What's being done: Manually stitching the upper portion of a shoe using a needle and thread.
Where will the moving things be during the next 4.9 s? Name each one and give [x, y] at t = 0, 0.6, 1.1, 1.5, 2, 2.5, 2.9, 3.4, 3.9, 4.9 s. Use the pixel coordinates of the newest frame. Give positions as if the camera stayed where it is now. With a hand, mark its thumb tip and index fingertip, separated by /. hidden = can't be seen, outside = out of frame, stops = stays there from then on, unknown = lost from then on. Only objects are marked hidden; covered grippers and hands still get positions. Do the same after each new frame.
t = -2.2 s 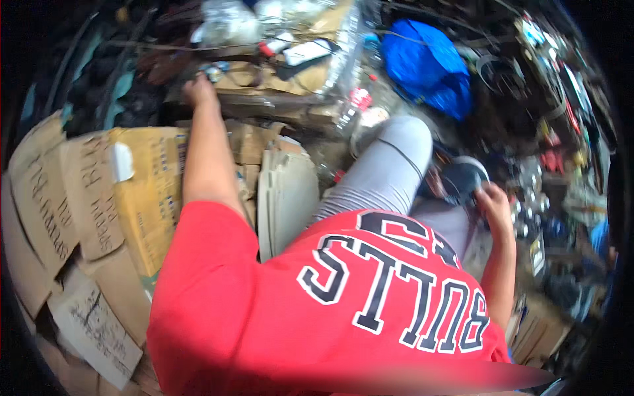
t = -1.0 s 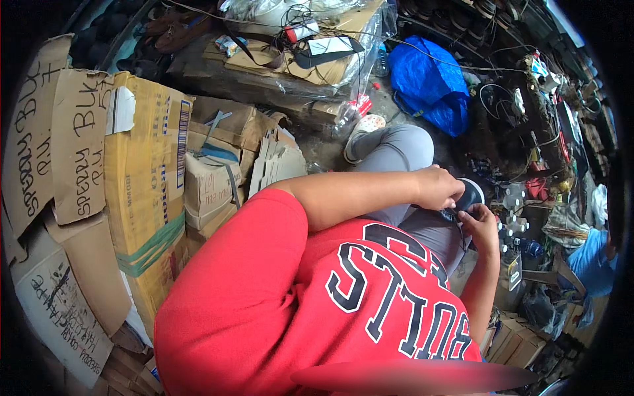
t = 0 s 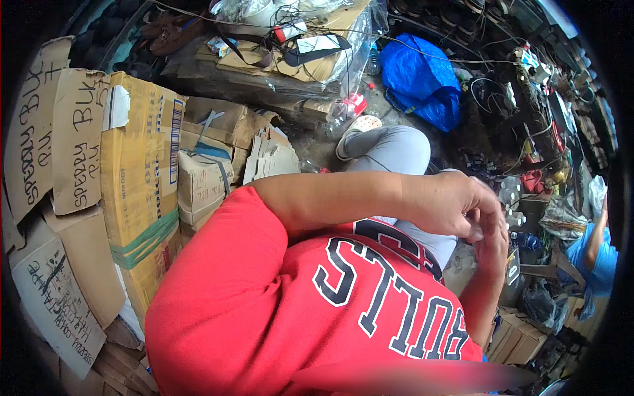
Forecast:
long dark thread: hidden [298, 88] [357, 145] [382, 172] [399, 191] [433, 215] [395, 159] [447, 199] [432, 185] [450, 222]
right hand: [494, 206]/[473, 186] [487, 219]/[480, 224] [462, 222]/[463, 199] [439, 219]/[431, 188] [448, 215]/[445, 220] [471, 197]/[480, 186] [463, 203]/[466, 212] [474, 196]/[468, 190] [468, 204]/[460, 218] [459, 226]/[458, 219]

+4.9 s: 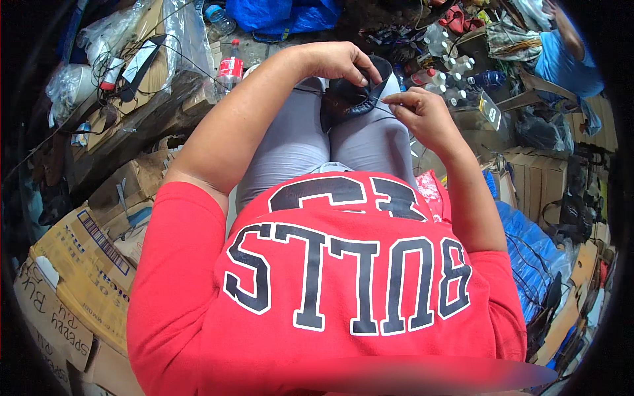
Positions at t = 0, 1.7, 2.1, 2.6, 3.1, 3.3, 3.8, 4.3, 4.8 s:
black leather shoe: [355, 94] [360, 83] stops
long dark thread: [381, 111] [356, 92] [358, 93] [341, 89] [273, 83] [274, 81] [274, 80] [272, 83] [277, 83]
left hand: [365, 89]/[377, 83] [336, 73]/[345, 66] [342, 93]/[347, 89] [304, 95]/[311, 91] [344, 85]/[356, 85] [344, 85]/[358, 87] [351, 87]/[361, 87] [346, 88]/[356, 84] [359, 96]/[359, 90]
right hand: [394, 109]/[388, 102] [389, 111]/[379, 99] [398, 112]/[381, 95] [388, 121]/[379, 103] [400, 111]/[381, 96] [402, 109]/[381, 96] [395, 109]/[378, 96] [389, 109]/[381, 94] [379, 103]/[377, 94]

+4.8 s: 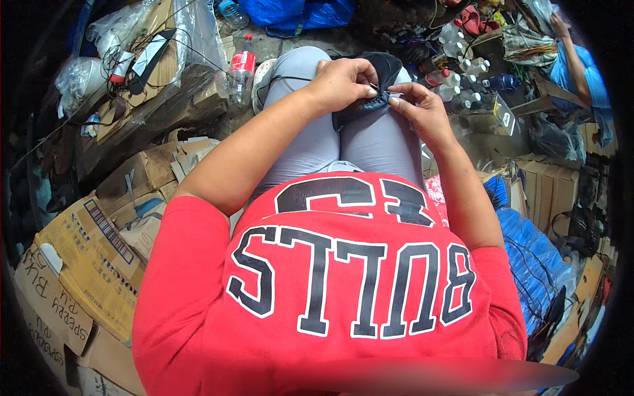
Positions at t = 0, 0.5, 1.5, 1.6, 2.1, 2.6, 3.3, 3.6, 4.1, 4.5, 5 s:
black leather shoe: [374, 83] [372, 82] [370, 81] [369, 81] [364, 82] [364, 82] [364, 82] [364, 82] [361, 91] stops
long dark thread: [287, 78] [380, 99] [386, 100] [385, 101] [398, 117] [328, 79] [341, 81] [349, 80] [400, 102] [396, 111] [399, 112]
sewing needle: [387, 93] [395, 97] hidden hidden hidden hidden hidden hidden [394, 96] [382, 110] [394, 100]
left hand: [371, 94]/[371, 87] [356, 89]/[354, 83] [355, 89]/[355, 89] [333, 84]/[336, 83] [400, 83]/[397, 95] [67, 98]/[64, 95] [202, 64]/[200, 75] [252, 38]/[248, 17] [381, 90]/[383, 76] [382, 92]/[384, 80] [384, 96]/[387, 84]
right hand: [391, 102]/[389, 92] [402, 103]/[405, 104] [403, 102]/[400, 101] [414, 106]/[411, 104] [465, 60]/[445, 69] [525, 189]/[529, 190] [468, 122]/[473, 133] [454, 116]/[451, 107] [405, 99]/[402, 93] [391, 115]/[389, 113] [405, 105]/[403, 101]

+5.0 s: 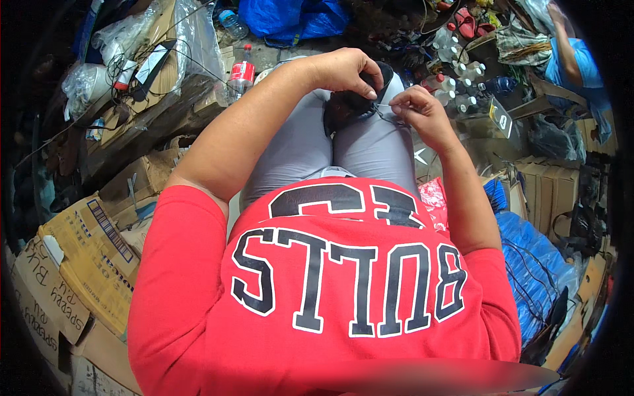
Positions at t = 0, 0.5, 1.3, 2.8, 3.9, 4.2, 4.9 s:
black leather shoe: [354, 99] [358, 98] [363, 92] [366, 101] [359, 99] [359, 98] [365, 92]
long dark thread: [388, 117] [383, 113] [359, 99] [288, 83] [387, 111] [386, 104] [363, 93]
left hand: [374, 101]/[377, 90] [363, 102]/[377, 96] [330, 99]/[336, 75] [384, 96]/[383, 75] [372, 93]/[383, 89] [372, 94]/[385, 90] [336, 92]/[351, 86]
right hand: [396, 110]/[394, 106] [389, 116]/[383, 106] [391, 113]/[388, 112] [385, 116]/[401, 123] [399, 115]/[390, 104] [398, 113]/[388, 104] [390, 120]/[383, 108]

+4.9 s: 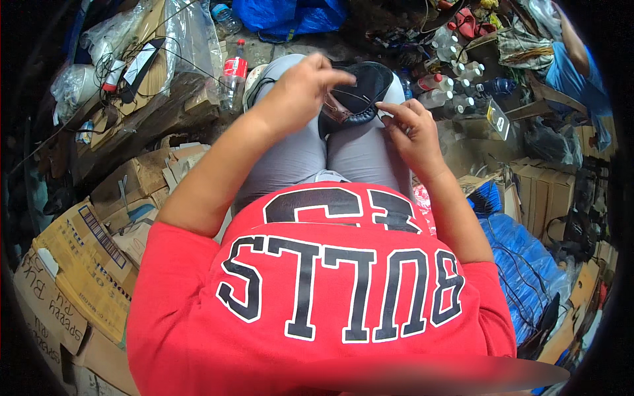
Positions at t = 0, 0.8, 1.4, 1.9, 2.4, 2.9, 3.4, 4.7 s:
long dark thread: [357, 96] [276, 80] [276, 79] [282, 78] [289, 75] [386, 116] [344, 95] [354, 99]
sewing needle: [374, 104] [374, 103] [375, 104] [383, 106] [391, 109] hidden hidden hidden
left hand: [328, 94]/[344, 88] [343, 97]/[358, 96] [344, 102]/[356, 96] [366, 104]/[366, 96] [358, 97]/[359, 95] [354, 99]/[355, 96] [264, 83]/[265, 82] [289, 85]/[280, 91]
right hand: [385, 123]/[378, 111] [397, 115]/[379, 103] [389, 121]/[379, 105] [377, 107]/[377, 103] [391, 121]/[395, 120] [407, 102]/[411, 101] [432, 116]/[430, 115] [408, 116]/[410, 123]

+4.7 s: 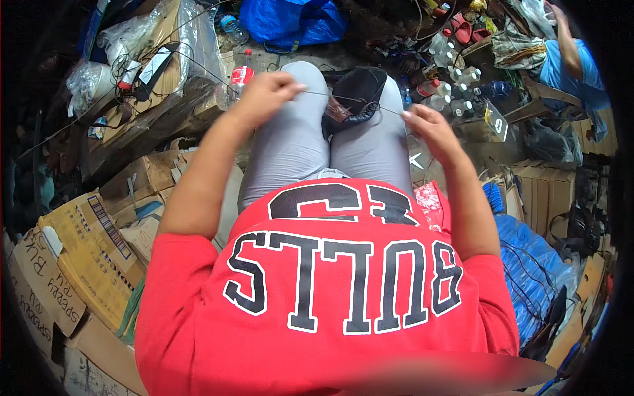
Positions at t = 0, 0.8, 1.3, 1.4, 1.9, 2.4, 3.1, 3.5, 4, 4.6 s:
long dark thread: [357, 101] [386, 106] [381, 111] [382, 112] [372, 103] [393, 95] [297, 78] [373, 107] [297, 68] [382, 114]
left hand: [297, 87]/[288, 93] [369, 100]/[373, 83] [366, 103]/[373, 98] [364, 105]/[374, 100] [363, 90]/[375, 63] [304, 36]/[307, 58] [358, 127]/[354, 111] [347, 98]/[347, 90] [381, 101]/[378, 86] [368, 96]/[377, 91]
right hand: [407, 116]/[409, 123] [396, 103]/[390, 97] [385, 116]/[380, 107] [387, 119]/[380, 110] [379, 105]/[378, 104] [437, 76]/[423, 79] [382, 93]/[386, 75] [439, 108]/[436, 103] [379, 115]/[387, 119] [393, 114]/[386, 104]

